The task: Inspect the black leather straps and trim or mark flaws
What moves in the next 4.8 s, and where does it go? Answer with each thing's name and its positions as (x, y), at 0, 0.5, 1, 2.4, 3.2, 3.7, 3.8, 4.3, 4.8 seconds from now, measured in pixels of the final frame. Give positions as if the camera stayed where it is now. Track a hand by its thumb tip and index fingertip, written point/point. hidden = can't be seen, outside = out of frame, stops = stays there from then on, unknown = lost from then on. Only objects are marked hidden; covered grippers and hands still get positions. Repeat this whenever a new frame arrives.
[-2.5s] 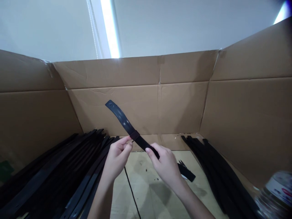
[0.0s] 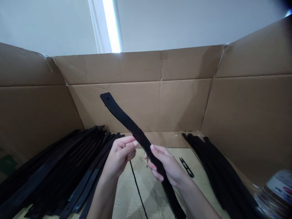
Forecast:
curved black strap: (147, 148) (145, 151) (150, 144) (148, 146) (150, 146) (150, 152) (150, 155) (146, 149) (147, 146)
thin dark cord: (136, 184) (137, 183) (136, 185) (138, 185) (140, 186) (140, 188) (141, 188) (137, 189) (137, 190)
left hand: (139, 142)/(144, 141) (140, 143)/(141, 141) (138, 140)/(140, 140) (142, 141)/(143, 143) (141, 141)/(146, 138) (144, 146)/(149, 139) (145, 148)/(150, 140) (144, 141)/(143, 139) (139, 141)/(147, 135)
right hand: (150, 144)/(146, 158) (148, 147)/(144, 160) (153, 143)/(154, 154) (148, 147)/(143, 148) (151, 143)/(150, 152) (152, 146)/(151, 165) (151, 148)/(151, 168) (146, 149)/(147, 160) (148, 149)/(153, 161)

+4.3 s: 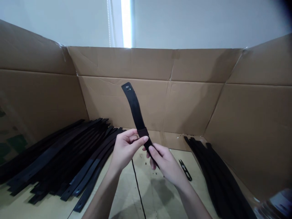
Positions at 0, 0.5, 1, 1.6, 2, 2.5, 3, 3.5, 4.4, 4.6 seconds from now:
curved black strap: (149, 146) (150, 143) (152, 149) (149, 148) (153, 143) (152, 146) (149, 157) (150, 147) (155, 149) (154, 151)
left hand: (148, 137)/(147, 136) (142, 137)/(151, 133) (145, 142)/(150, 138) (148, 141)/(143, 148) (143, 141)/(153, 137) (144, 142)/(151, 143) (142, 150)/(151, 143) (149, 142)/(145, 147) (149, 142)/(154, 143) (150, 145)/(157, 143)
right hand: (149, 146)/(149, 156) (150, 146)/(154, 158) (153, 148)/(150, 163) (150, 147)/(142, 153) (151, 144)/(150, 151) (152, 145)/(147, 150) (149, 152)/(141, 165) (152, 143)/(150, 154) (157, 141)/(151, 153) (156, 143)/(150, 156)

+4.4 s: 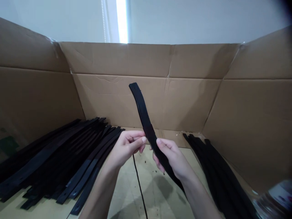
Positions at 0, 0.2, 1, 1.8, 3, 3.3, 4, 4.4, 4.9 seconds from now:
curved black strap: (155, 146) (154, 148) (155, 143) (152, 148) (152, 149) (148, 153) (152, 146) (154, 148) (152, 151)
thin dark cord: (139, 181) (140, 183) (139, 176) (139, 177) (135, 175) (135, 177) (137, 175) stops
left hand: (149, 139)/(154, 140) (150, 142)/(157, 140) (146, 137)/(153, 137) (148, 142)/(155, 136) (147, 141)/(150, 145) (145, 148)/(151, 143) (148, 138)/(153, 136) (149, 139)/(153, 141) (147, 143)/(151, 139)
right hand: (157, 138)/(152, 151) (156, 140)/(150, 153) (157, 137)/(154, 148) (154, 140)/(148, 151) (154, 140)/(147, 152) (148, 146)/(143, 163) (153, 138)/(149, 149) (154, 138)/(148, 148) (153, 140)/(146, 157)

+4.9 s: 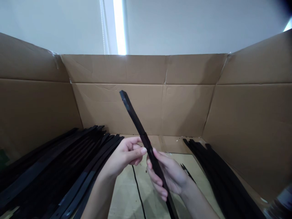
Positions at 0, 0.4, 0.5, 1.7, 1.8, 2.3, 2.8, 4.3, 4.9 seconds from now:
left hand: (148, 150)/(151, 146) (151, 145)/(144, 149) (151, 145)/(146, 150) (152, 145)/(144, 151) (152, 145)/(146, 151) (151, 149)/(154, 147) (151, 146)/(142, 151) (150, 155)/(152, 149) (150, 157)/(147, 147)
right hand: (153, 147)/(147, 165) (147, 150)/(146, 157) (147, 149)/(145, 158) (151, 147)/(146, 158) (152, 146)/(148, 158) (156, 146)/(149, 163) (150, 147)/(141, 160) (151, 147)/(145, 162) (149, 151)/(145, 165)

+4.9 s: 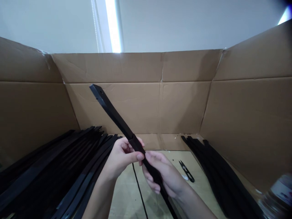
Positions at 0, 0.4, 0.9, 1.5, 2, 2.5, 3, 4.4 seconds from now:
curved black strap: (145, 160) (142, 160) (141, 157) (143, 158) (145, 157) (149, 152) (150, 151) (141, 152)
thin dark cord: (138, 185) (137, 185) (135, 185) (137, 186) (139, 186) (136, 186) (134, 188) (132, 186)
left hand: (145, 157)/(143, 147) (144, 152)/(140, 154) (140, 146)/(138, 152) (137, 150)/(144, 149) (139, 146)/(144, 148) (143, 143)/(146, 147) (143, 143)/(149, 142) (138, 137)/(138, 143)
right hand: (145, 151)/(141, 165) (142, 157)/(135, 168) (140, 154)/(139, 163) (147, 152)/(142, 173) (147, 151)/(145, 174) (152, 147)/(144, 158) (152, 143)/(143, 157) (145, 147)/(139, 158)

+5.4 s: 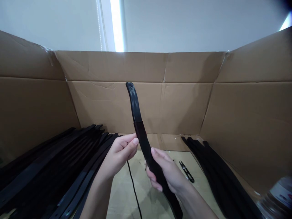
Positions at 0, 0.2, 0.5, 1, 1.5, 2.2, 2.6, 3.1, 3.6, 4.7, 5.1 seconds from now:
curved black strap: (147, 152) (147, 154) (147, 150) (151, 148) (152, 150) (149, 148) (149, 146) (149, 152) (149, 149) (147, 154) (148, 151)
thin dark cord: (133, 184) (136, 184) (135, 185) (136, 190) (140, 184) (134, 189) (135, 189) (136, 185) (135, 189) (139, 187) (133, 191)
left hand: (140, 139)/(146, 142) (141, 141)/(146, 139) (144, 138)/(144, 138) (139, 142)/(145, 136) (144, 138)/(150, 133) (145, 139)/(145, 148) (143, 139)/(149, 139) (145, 141)/(152, 135) (145, 138)/(149, 137) (144, 145)/(145, 142) (145, 140)/(143, 144)
right hand: (151, 146)/(147, 162) (150, 150)/(145, 170) (150, 147)/(142, 158) (148, 148)/(145, 157) (153, 147)/(148, 160) (151, 144)/(148, 155) (152, 144)/(153, 159) (152, 148)/(147, 165) (151, 145)/(143, 154) (148, 152)/(138, 180) (150, 147)/(144, 158)

